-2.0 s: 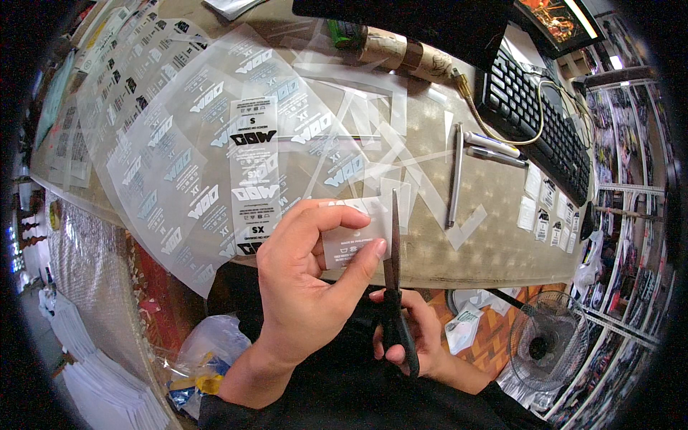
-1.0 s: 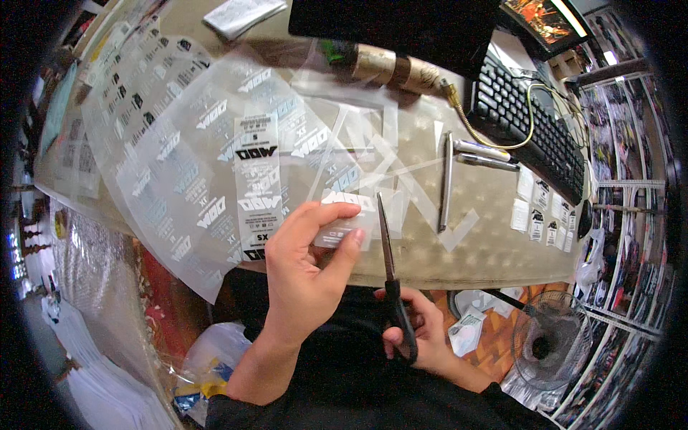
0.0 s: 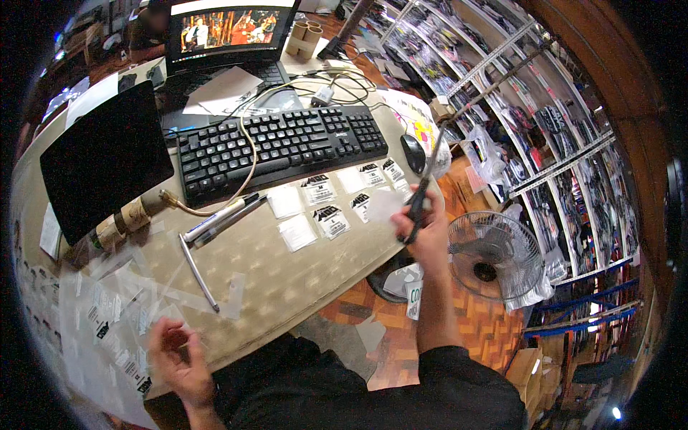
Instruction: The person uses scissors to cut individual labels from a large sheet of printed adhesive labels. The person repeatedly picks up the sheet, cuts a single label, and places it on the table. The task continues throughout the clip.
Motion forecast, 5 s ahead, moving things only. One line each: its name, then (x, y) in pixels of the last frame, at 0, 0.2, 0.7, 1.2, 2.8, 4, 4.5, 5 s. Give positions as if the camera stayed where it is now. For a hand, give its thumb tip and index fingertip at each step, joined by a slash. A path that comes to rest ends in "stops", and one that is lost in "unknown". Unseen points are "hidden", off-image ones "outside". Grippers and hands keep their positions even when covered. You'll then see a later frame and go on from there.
black-handled scissors: (421, 191) (430, 171) (401, 184) (403, 191) (290, 213) (314, 235) (301, 226) (155, 292)
small white-print label: (385, 205) (405, 187) (384, 197) stops
translucent label strip with black S label: (118, 349) (118, 349) (118, 349) (118, 349) (118, 349) (118, 349) (117, 336) (141, 353)
left hand: (192, 340)/(164, 318) (183, 342)/(153, 320) (181, 342)/(149, 316) (183, 345)/(149, 325) (132, 361)/(115, 345) (126, 360)/(97, 339) (124, 365)/(100, 344) (163, 397)/(133, 370)
right hand: (394, 219)/(413, 187) (413, 198)/(424, 172) (396, 203)/(404, 178) (397, 205)/(404, 184) (293, 241)/(297, 207) (303, 236)/(304, 204) (290, 268)/(307, 222) (171, 360)/(165, 278)

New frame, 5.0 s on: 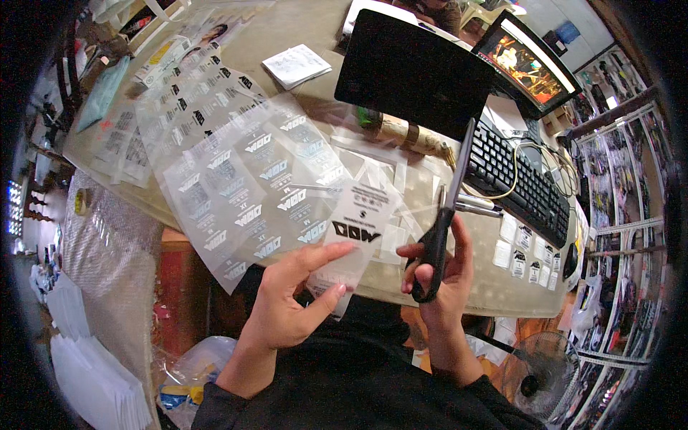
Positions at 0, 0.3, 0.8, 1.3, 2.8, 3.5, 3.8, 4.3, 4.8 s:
black-handled scissors: (445, 215) (454, 187) (467, 232) (350, 340) (352, 316) (422, 292) (453, 294) (578, 281) (571, 251)
translucent label strip with black S label: (353, 239) (362, 257) (355, 242) (360, 262) (361, 270) (380, 252) (380, 252) (380, 252) (346, 204)
small black-print XS label: hidden hidden hidden hidden (328, 278) (333, 286) (402, 304) (564, 268) (554, 260)
left hand: (338, 289)/(343, 247) (322, 291)/(319, 241) (305, 258)/(297, 242) (322, 270)/(305, 249) (337, 285)/(322, 259) (341, 291)/(334, 254) (407, 310)/(421, 268) (299, 235)/(295, 208) (313, 230)/(314, 204)
right hand: (410, 270)/(445, 211) (413, 235)/(456, 190) (426, 262)/(468, 232) (355, 383)/(343, 340) (333, 360)/(341, 318) (382, 332)/(404, 292) (429, 318)/(456, 288) (568, 280)/(577, 277) (562, 268)/(575, 260)

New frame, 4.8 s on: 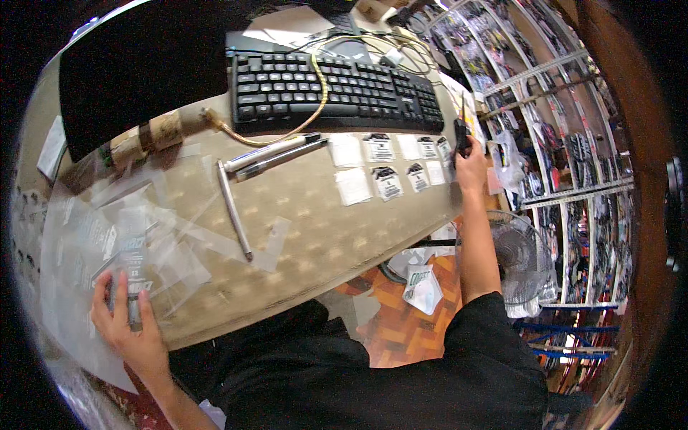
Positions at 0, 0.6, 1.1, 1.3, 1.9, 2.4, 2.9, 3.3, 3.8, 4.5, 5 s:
black-handled scissors: (461, 131) (411, 206) (213, 327) (204, 350) (195, 340) (199, 338) (201, 336) (203, 332) (212, 291) (219, 250) (258, 329)
translucent label strip with black S label: (131, 263) (102, 293) (123, 319) (122, 325) (129, 327) (130, 326) (130, 328) (129, 325) (119, 303) (197, 326) (139, 295)
left hand: (136, 299)/(119, 276) (127, 320)/(99, 304) (146, 343)/(126, 333) (144, 337)/(120, 326) (151, 337)/(126, 325) (150, 338)/(126, 325) (151, 338)/(122, 324) (151, 333)/(122, 319) (152, 316)/(85, 313) (183, 354)/(166, 341) (141, 320)/(121, 304)
right hand: (459, 153)/(470, 138) (395, 247)/(402, 201) (231, 387)/(214, 330) (227, 406)/(205, 346) (216, 405)/(195, 338) (216, 403)/(196, 342) (218, 404)/(198, 342) (216, 395)/(201, 339) (215, 348)/(217, 298) (216, 319)/(220, 263) (273, 385)/(255, 327)

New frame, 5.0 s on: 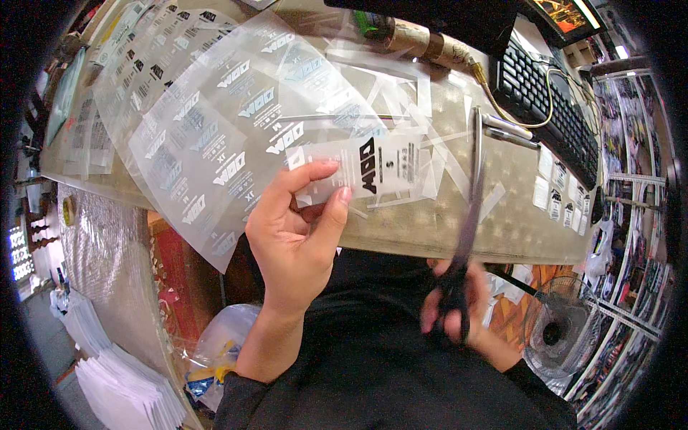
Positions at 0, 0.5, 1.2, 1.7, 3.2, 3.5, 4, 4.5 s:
black-handled scissors: (460, 263) (398, 259) (399, 256) (402, 254) (604, 249) (601, 245) (594, 227) (587, 238)
translucent label strip with black S label: (360, 169) (397, 191) (392, 195) (428, 187) (410, 172) (410, 172) (410, 172) (396, 162)
small white-print XS label: hidden hidden (362, 198) (364, 196) (598, 225) (590, 228) (583, 222) (583, 222)
left hand: (343, 195)/(329, 166) (378, 221)/(365, 189) (380, 223)/(370, 189) (381, 223)/(372, 187) (382, 185)/(391, 139) (381, 188)/(385, 148) (385, 189)/(386, 155) (383, 181)/(389, 149)
right hand: (453, 322)/(442, 262) (392, 328)/(381, 262) (383, 323)/(383, 260) (380, 321)/(384, 261) (594, 241)/(602, 242) (590, 241)/(598, 242) (582, 235)/(594, 233) (573, 246)/(575, 235)

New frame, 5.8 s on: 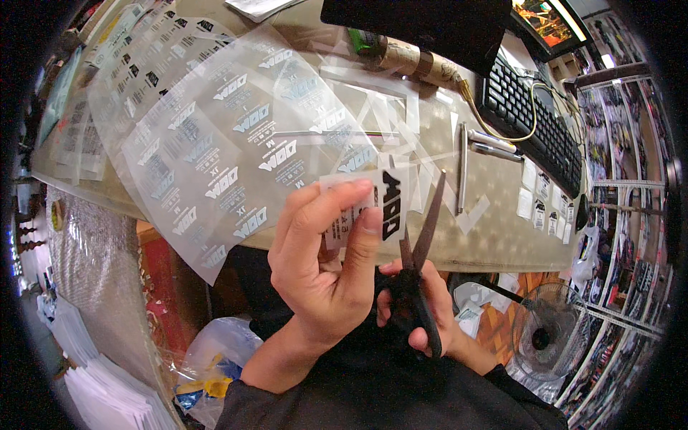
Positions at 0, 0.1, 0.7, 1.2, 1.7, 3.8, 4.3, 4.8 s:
black-handled scissors: (411, 269) (409, 268) (408, 259) (407, 259) (408, 258) (573, 230) (572, 215) (582, 210)
translucent label strip with black S label: (363, 207) (363, 203) (371, 209) (369, 207) (369, 206) (575, 213) (562, 203) (562, 203)
left hand: (373, 218)/(353, 187) (380, 222)/(358, 180) (389, 229)/(367, 183) (389, 226)/(366, 178) (386, 226)/(364, 177) (461, 284)/(465, 213) (363, 222)/(355, 168) (330, 194)/(327, 144)
right hand: (408, 340)/(388, 261) (405, 340)/(386, 259) (391, 336)/(388, 255) (382, 333)/(385, 260) (375, 331)/(385, 263) (561, 234)/(573, 222) (564, 229)/(578, 217) (564, 217)/(582, 208)

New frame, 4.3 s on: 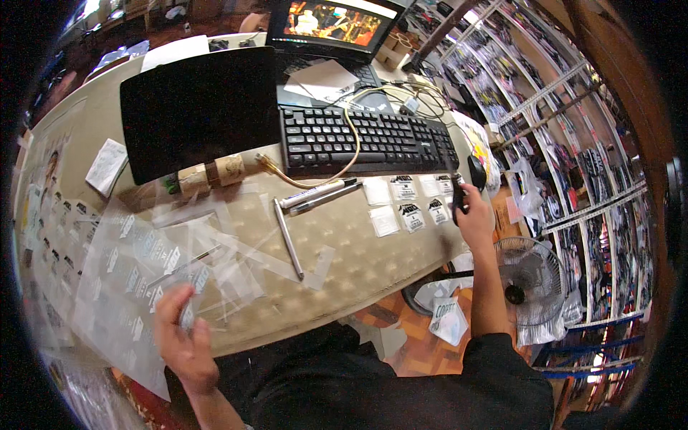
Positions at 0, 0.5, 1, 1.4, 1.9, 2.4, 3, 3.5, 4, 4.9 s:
black-handled scissors: (457, 188) (445, 189) (358, 217) (291, 250) (298, 247) (298, 245) (299, 244) (296, 242) (297, 239) (253, 360)
large translucent printed label sheet: (134, 285) (134, 285) (135, 293) (153, 285) (155, 289) (109, 296) (59, 279) (57, 274) (33, 239) (141, 283)
left hand: (213, 328)/(192, 294) (195, 313)/(175, 281) (202, 302)/(189, 281) (171, 328)/(141, 298) (131, 366)/(103, 356) (84, 367)/(63, 348) unknown
right hand: (456, 206)/(464, 186) (427, 209)/(444, 187) (342, 260)/(350, 223) (282, 294)/(283, 256) (289, 293)/(289, 255) (289, 294)/(289, 257) (287, 291)/(289, 253) (286, 284)/(291, 247) (291, 279)/(294, 245) (280, 405)/(263, 360)

